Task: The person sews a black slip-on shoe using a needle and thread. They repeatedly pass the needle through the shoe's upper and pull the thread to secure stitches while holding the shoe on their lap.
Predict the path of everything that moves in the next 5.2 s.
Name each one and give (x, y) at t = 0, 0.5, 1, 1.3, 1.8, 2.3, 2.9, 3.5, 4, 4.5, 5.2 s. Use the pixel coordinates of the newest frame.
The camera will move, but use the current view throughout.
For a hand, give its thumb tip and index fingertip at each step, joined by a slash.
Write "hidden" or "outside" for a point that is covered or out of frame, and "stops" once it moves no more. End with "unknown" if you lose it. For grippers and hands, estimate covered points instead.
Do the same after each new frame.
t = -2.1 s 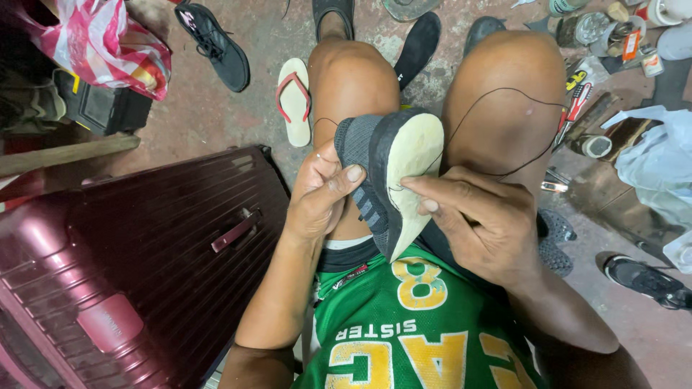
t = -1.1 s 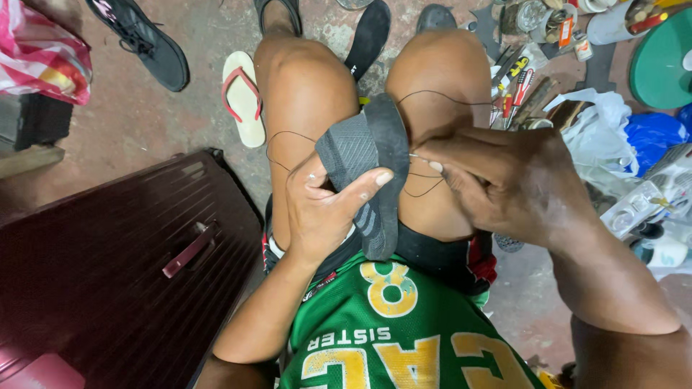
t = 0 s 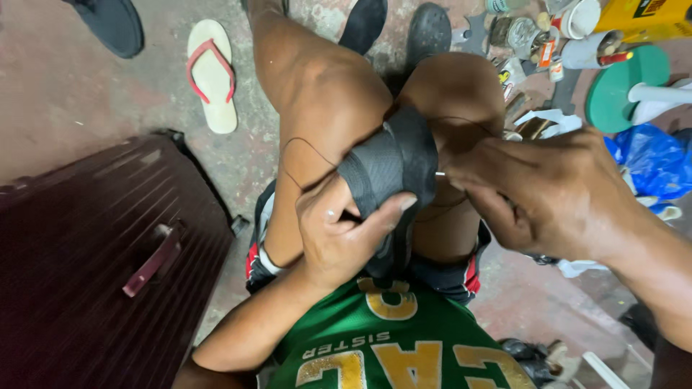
black slip-on shoe with cream sole: (395, 178) (384, 163) (383, 195) (405, 203) (414, 204) (423, 214) (418, 212) (412, 208) (417, 215) (424, 223) (419, 215)
sewing awl with yellowish handle: (446, 175) (423, 166) (460, 187) (506, 193) (510, 186) (520, 199) (519, 201) (511, 189) (513, 198) (521, 215) (511, 206)
black thread: (303, 142) (303, 142) (296, 147) (309, 196) (303, 167) (297, 175) (346, 203) (305, 179) (313, 176) (308, 173) (437, 211)
left hand: (403, 205)/(387, 170) (394, 197)/(374, 179) (372, 225)/(369, 189) (208, 197)/(213, 206) (374, 238)/(359, 219) (211, 189)/(213, 189) (344, 238)/(332, 233) (363, 242)/(357, 204) (356, 219)/(367, 222) (383, 215)/(397, 200) (384, 203)/(393, 219)
right hand: (476, 186)/(466, 172) (445, 176)/(444, 164) (442, 192)/(452, 184) (476, 189)/(484, 187) (479, 184)/(492, 186) (492, 197)/(494, 197) (486, 194)/(486, 191) (480, 187)/(480, 185) (485, 196)/(487, 196) (481, 220)/(484, 209) (471, 213)/(480, 201)

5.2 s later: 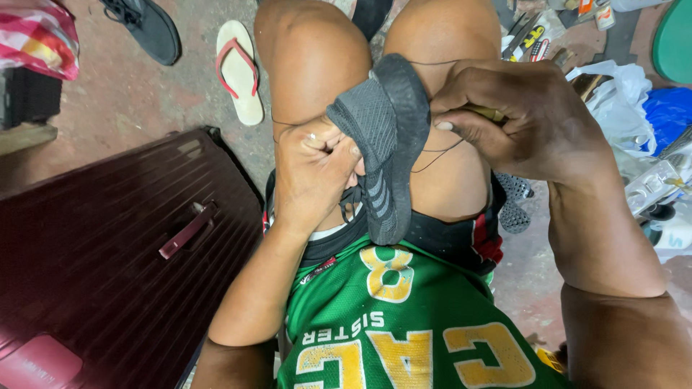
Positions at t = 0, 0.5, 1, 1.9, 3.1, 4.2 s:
black slip-on shoe with cream sole: (387, 143) (380, 140) (379, 129) (407, 143) stops
sewing awl with yellowish handle: (478, 112) (431, 112) (439, 96) (548, 133) (465, 165) hidden
black thread: (432, 157) (431, 157) (431, 144) (457, 117) (410, 162) (441, 137)
left hand: (355, 136)/(365, 152) (342, 139)/(352, 148) (347, 134)/(356, 140) (384, 152)/(368, 135) (338, 141)/(333, 70) (438, 185)/(414, 90)
right hand: (435, 127)/(444, 113) (440, 127)/(426, 89) (422, 113)/(469, 96) (493, 127)/(559, 134) (441, 179)/(447, 181) (465, 135)/(480, 125)

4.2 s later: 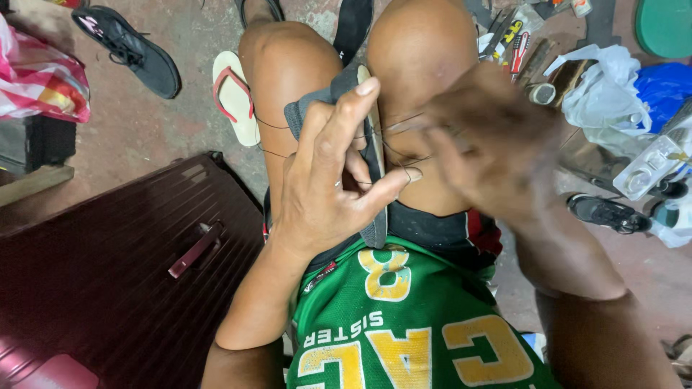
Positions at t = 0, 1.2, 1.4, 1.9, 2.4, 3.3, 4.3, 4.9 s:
black slip-on shoe with cream sole: (362, 135) (362, 135) (337, 143) (329, 135) (348, 142) (348, 142) (348, 142) (340, 138)
sewing awl with yellowish handle: hidden (490, 95) (426, 123) (394, 101) (425, 127) (499, 77) hidden (472, 112)
black thread: (402, 132) (420, 108) (306, 154) (257, 150) (288, 141) (406, 98) (370, 77) (402, 115)
left hand: (408, 177)/(361, 90) (272, 145)/(254, 106) (299, 163)/(289, 151) (167, 161)/(162, 199) (305, 143)/(283, 124) (292, 147)/(289, 138) (293, 142)/(273, 165) (317, 135)/(322, 109)
right hand: (428, 128)/(439, 117) (479, 118)/(468, 67) (372, 163)/(397, 88) (349, 132)/(369, 68) (393, 162)/(422, 58) (476, 80)/(470, 97) (409, 40)/(408, 73) (478, 71)/(451, 92)

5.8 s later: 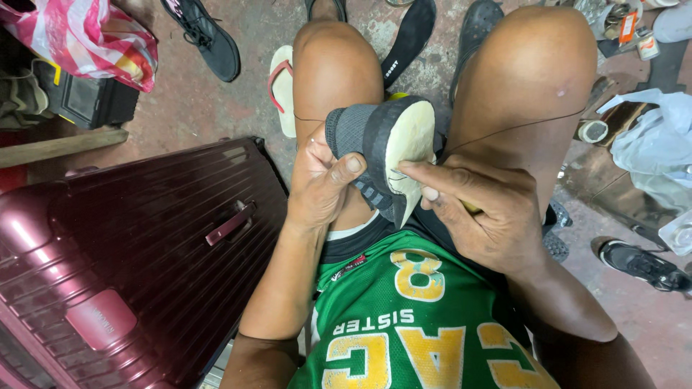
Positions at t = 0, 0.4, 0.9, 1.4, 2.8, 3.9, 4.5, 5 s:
black slip-on shoe with cream sole: (384, 151) (400, 153) (434, 147) (437, 152) (457, 158) (453, 161) (450, 163) (446, 160)
sewing awl with yellowish handle: (460, 201) (474, 196) (521, 192) (544, 185) (558, 177) (553, 186) (509, 184) (496, 184)
black thread: (514, 126) (514, 126) (514, 126) (514, 126) (336, 166) (554, 121) (545, 125) (540, 125)
left hand: (358, 160)/(368, 123) (409, 184)/(402, 142) (455, 180)/(448, 157) (454, 185)/(445, 163) (270, 152)/(272, 162) (419, 184)/(427, 176) (424, 185)/(428, 196) (431, 181)/(433, 191)
right hand: (422, 190)/(408, 162) (474, 197)/(454, 169) (503, 182)/(488, 163) (519, 181)/(510, 167) (522, 173)/(527, 166) (512, 186)/(512, 174) (504, 187)/(509, 177) (500, 189)/(507, 181)

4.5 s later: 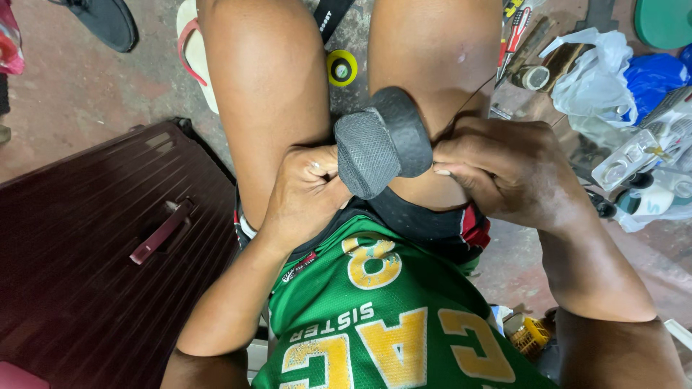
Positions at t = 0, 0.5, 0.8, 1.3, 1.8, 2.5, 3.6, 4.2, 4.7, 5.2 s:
black slip-on shoe with cream sole: (382, 143) (376, 140) (374, 143) (379, 137) (375, 134) (367, 136) (367, 136) (367, 136) (367, 136) (350, 148)
sewing awl with yellowish handle: (441, 164) (429, 164) (438, 155) (452, 141) (464, 128) (505, 162) (472, 169) (481, 164) (489, 160) (429, 156)
black thread: (474, 95) (471, 95) (465, 97) (477, 92) (446, 132) (431, 145) (418, 190) (440, 132) (427, 148) (466, 110)
left hand: (357, 170)/(363, 181) (363, 166)/(366, 177) (355, 167)/(361, 164) (358, 170)/(364, 164) (346, 169)/(352, 173) (431, 204)/(425, 173) (431, 211)/(440, 135) (437, 210)/(430, 114) (278, 160)/(288, 152) (319, 172)/(315, 168)
right hand: (436, 168)/(441, 157) (433, 169)/(440, 161) (425, 163)/(434, 156) (434, 160)/(443, 143) (436, 149)/(503, 139) (458, 167)/(515, 160) (439, 156)/(448, 152) (530, 143)/(522, 132) (458, 179)/(469, 121) (367, 179)/(391, 102)

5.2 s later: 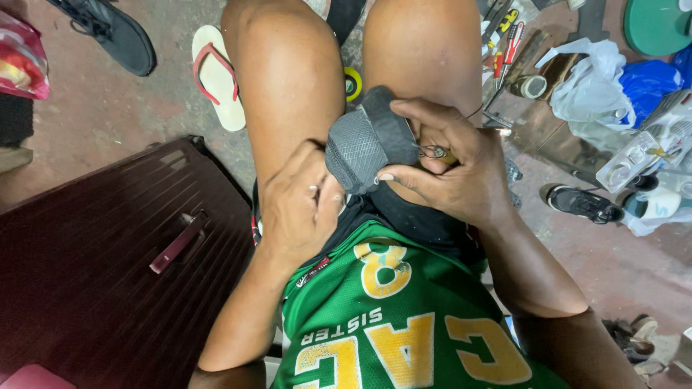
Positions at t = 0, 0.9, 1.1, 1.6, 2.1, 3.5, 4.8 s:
black slip-on shoe with cream sole: (370, 144) (360, 143) (357, 141) (357, 141) (357, 141) (364, 133) (334, 130)
sewing awl with yellowish handle: (441, 153) (436, 154) (453, 168) (419, 148) (494, 145) (449, 143) (529, 127)
black thread: (474, 111) (290, 164) (281, 139) (413, 154) (436, 147) (412, 124) (424, 125)
left hand: (337, 172)/(333, 169) (266, 168)/(251, 144) (324, 171)/(306, 155) (292, 159)/(282, 190) (316, 175)/(307, 168) (368, 164)/(370, 147) (258, 100)/(272, 102)
right hand: (382, 179)/(404, 104) (384, 185)/(420, 97) (417, 207)/(438, 102) (385, 183)/(407, 139) (494, 132)/(480, 145) (460, 113)/(453, 126) (540, 125)/(521, 114)

